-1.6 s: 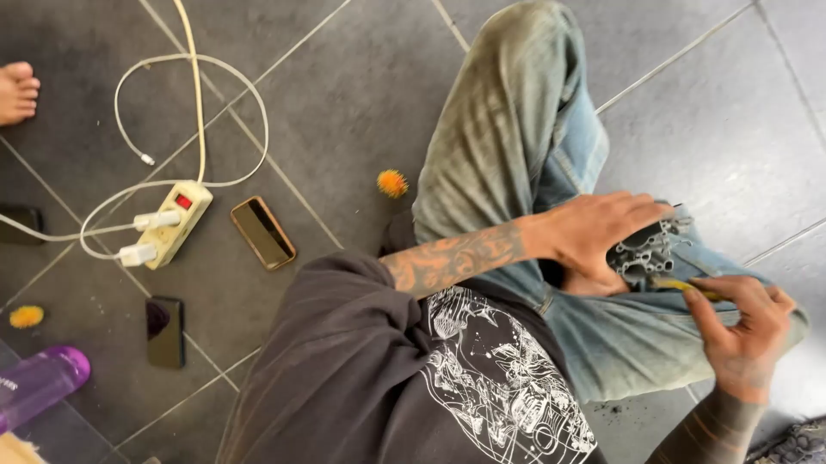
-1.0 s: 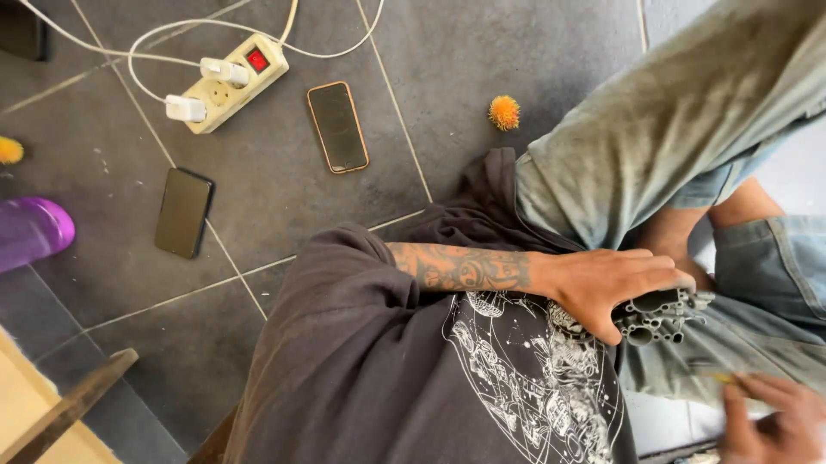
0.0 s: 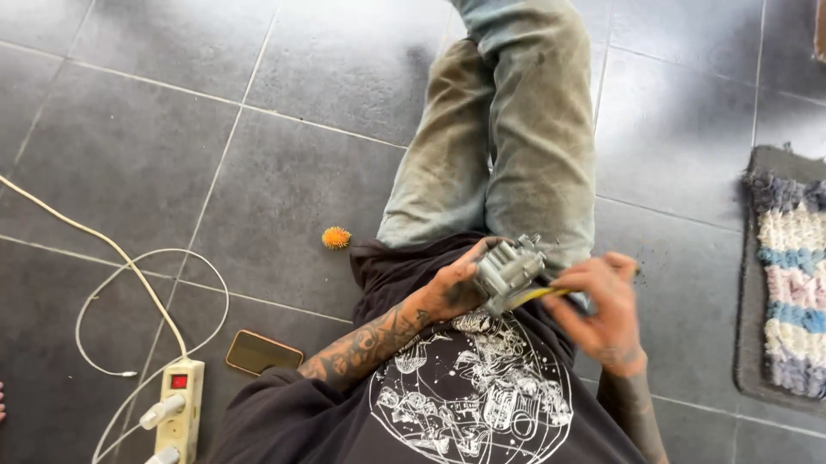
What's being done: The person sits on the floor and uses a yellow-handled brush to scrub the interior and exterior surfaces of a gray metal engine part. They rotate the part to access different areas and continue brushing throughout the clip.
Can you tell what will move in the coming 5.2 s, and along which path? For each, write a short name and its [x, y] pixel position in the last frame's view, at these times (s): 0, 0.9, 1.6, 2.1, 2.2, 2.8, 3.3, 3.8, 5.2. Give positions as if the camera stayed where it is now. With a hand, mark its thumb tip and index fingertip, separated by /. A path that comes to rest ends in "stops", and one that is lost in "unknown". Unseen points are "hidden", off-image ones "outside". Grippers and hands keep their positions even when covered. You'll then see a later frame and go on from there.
gray metal engine part (carburetor): [510, 271] [484, 237] [493, 240] [495, 245] [495, 251] [493, 235] [493, 235] [491, 231] [490, 240]
yellow-handled wire brush: [549, 293] [553, 257] [545, 250] [534, 256] [553, 247] [548, 253] [548, 246] [537, 256] [528, 259]
left hand: [468, 270]/[510, 244] [457, 219]/[511, 239] [460, 227]/[510, 239] [461, 228]/[509, 250] [465, 234]/[518, 248] [459, 223]/[505, 245] [463, 221]/[504, 242] stops
right hand: [541, 297]/[552, 290] [536, 254]/[541, 254] [543, 250]/[548, 250] [534, 254]/[538, 258] [552, 247]/[557, 245] [532, 250]/[541, 247] [538, 241]/[545, 239] [520, 254]/[528, 252] [517, 258]/[522, 254]

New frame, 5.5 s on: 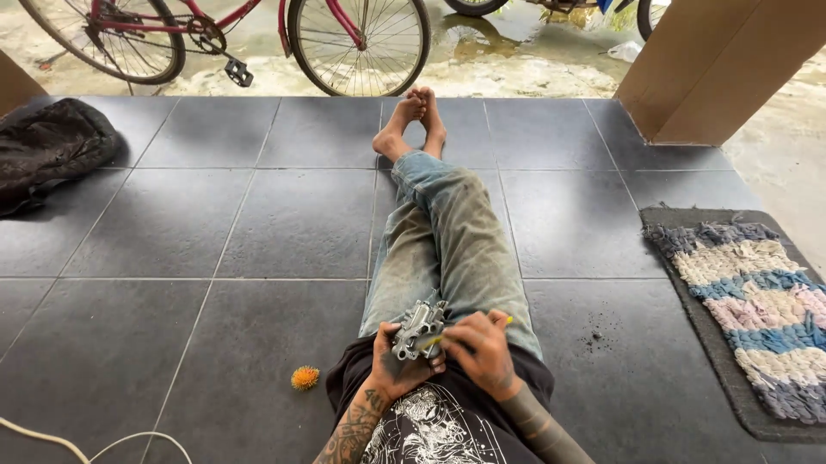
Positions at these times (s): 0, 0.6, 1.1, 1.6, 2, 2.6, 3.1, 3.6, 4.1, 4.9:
gray metal engine part (carburetor): [421, 331] [424, 334] [430, 343] [422, 345] [421, 346] [423, 347] [428, 355] stops
yellow-handled wire brush: [452, 335] [461, 332] [473, 340] [461, 345] [453, 359] [449, 352] [456, 343] [468, 325] [477, 311] [477, 308]
left hand: [401, 321]/[440, 329] [405, 331]/[444, 333] [414, 341]/[445, 330] [395, 316]/[437, 324] [398, 319]/[438, 325] [404, 319]/[436, 325] [410, 333]/[435, 335] stops
right hand: [440, 342]/[443, 334] [454, 337]/[453, 332] [460, 341]/[462, 337] [449, 344]/[456, 340] [439, 355]/[444, 348] [436, 353]/[440, 344] [440, 344]/[448, 337] [452, 322]/[458, 320] [460, 306]/[465, 304] [458, 303]/[466, 301]

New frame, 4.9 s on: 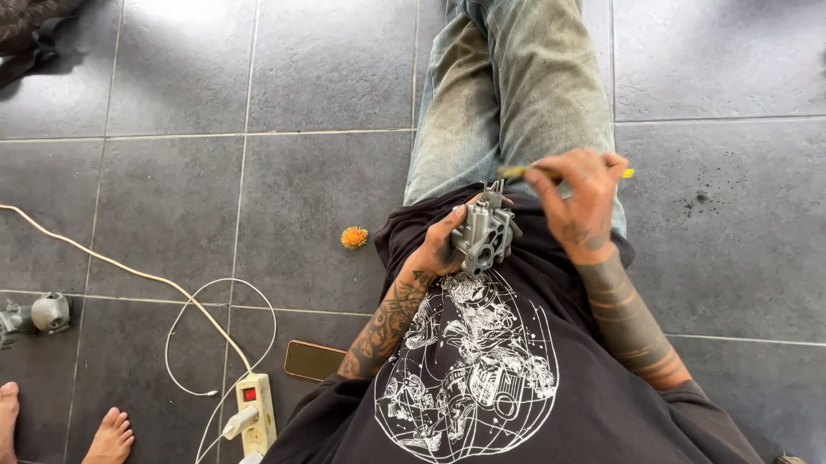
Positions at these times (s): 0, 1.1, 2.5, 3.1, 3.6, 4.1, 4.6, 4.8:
gray metal engine part (carburetor): [484, 232] [482, 293] [510, 338] [506, 365] [504, 368] [486, 326] [505, 337] [502, 344]
left hand: [462, 207]/[506, 197] [502, 318]/[488, 234] [477, 355]/[512, 295] [472, 341]/[505, 319] [473, 341]/[502, 321] [458, 348]/[494, 285] [478, 371]/[509, 284] [481, 373]/[507, 294]
right hand: [524, 169]/[535, 167] [511, 296]/[531, 305] [567, 355]/[572, 351] [577, 377]/[581, 372] [576, 383]/[582, 376] [569, 377]/[554, 345] [542, 336]/[553, 334] [549, 340]/[557, 339]

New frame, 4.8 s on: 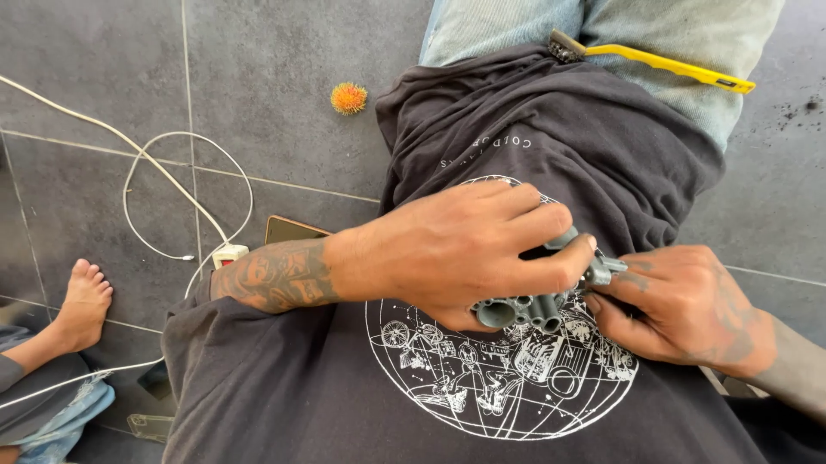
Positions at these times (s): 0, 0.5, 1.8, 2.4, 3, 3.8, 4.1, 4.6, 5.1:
gray metal engine part (carburetor): [539, 296] [525, 309] [554, 321] [547, 320] [535, 323] [520, 328] [532, 314] [525, 319] [526, 320]
left hand: [506, 325]/[580, 253] [501, 317]/[579, 275] [515, 357]/[602, 282] [511, 353]/[590, 276] [485, 337]/[578, 278] [479, 359]/[549, 281] [499, 353]/[571, 270] [487, 353]/[556, 278] [493, 351]/[561, 277]
right hand: [596, 295]/[605, 294] [649, 320]/[637, 323] [606, 330]/[607, 331] [604, 330]/[605, 330] [606, 333]/[615, 338] [605, 340]/[615, 344] [592, 322]/[599, 328] [604, 337]/[624, 347] [602, 334]/[622, 348]

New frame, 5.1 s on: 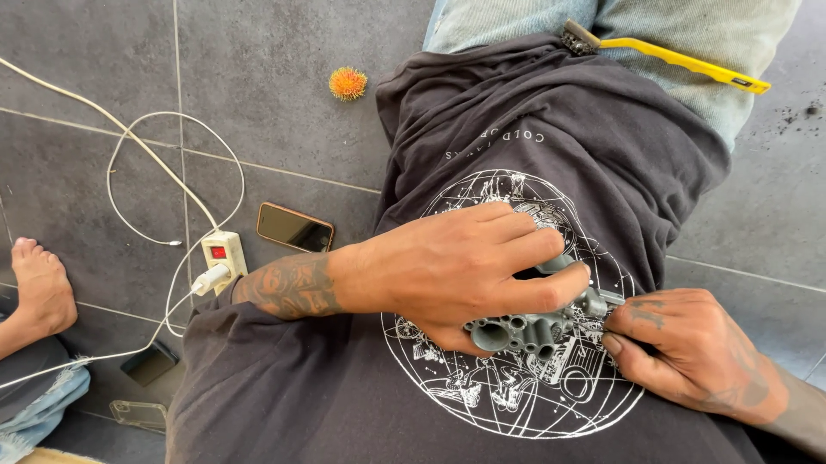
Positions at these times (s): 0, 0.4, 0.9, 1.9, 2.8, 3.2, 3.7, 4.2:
gray metal engine part (carburetor): [532, 320] [539, 320] [537, 319] [532, 313] [538, 302] stops
left hand: [498, 350]/[575, 279] [494, 348]/[581, 279] [483, 342]/[579, 279] [495, 347]/[578, 273] [502, 336]/[582, 265] [501, 335]/[580, 264] stops
right hand: [607, 335]/[626, 350] [608, 336]/[636, 351] [603, 335]/[627, 350] [600, 336]/[606, 339] [602, 326]/[622, 339] [600, 327]/[626, 339] [598, 321]/[623, 332] [597, 319]/[622, 331]

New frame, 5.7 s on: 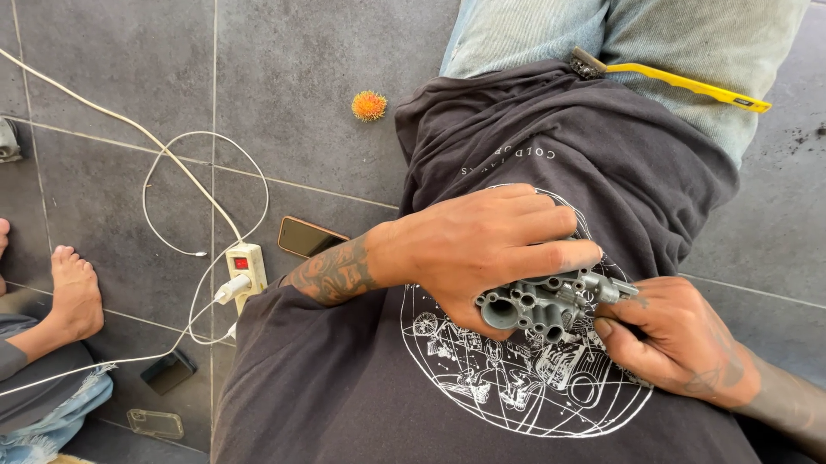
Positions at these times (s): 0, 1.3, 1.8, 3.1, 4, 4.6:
gray metal engine part (carburetor): [545, 298] [562, 304] [553, 305] [550, 320] [555, 321] [556, 326]
left hand: [515, 337]/[593, 258] [528, 341]/[608, 267] [527, 339]/[600, 269] [508, 358]/[595, 280] [515, 354]/[598, 279] [515, 353]/[599, 285]
right hand: [600, 318]/[615, 332] [622, 314]/[652, 334] [614, 322]/[635, 335] [617, 336]/[631, 344] [621, 339]/[630, 342] [631, 346]/[642, 351]

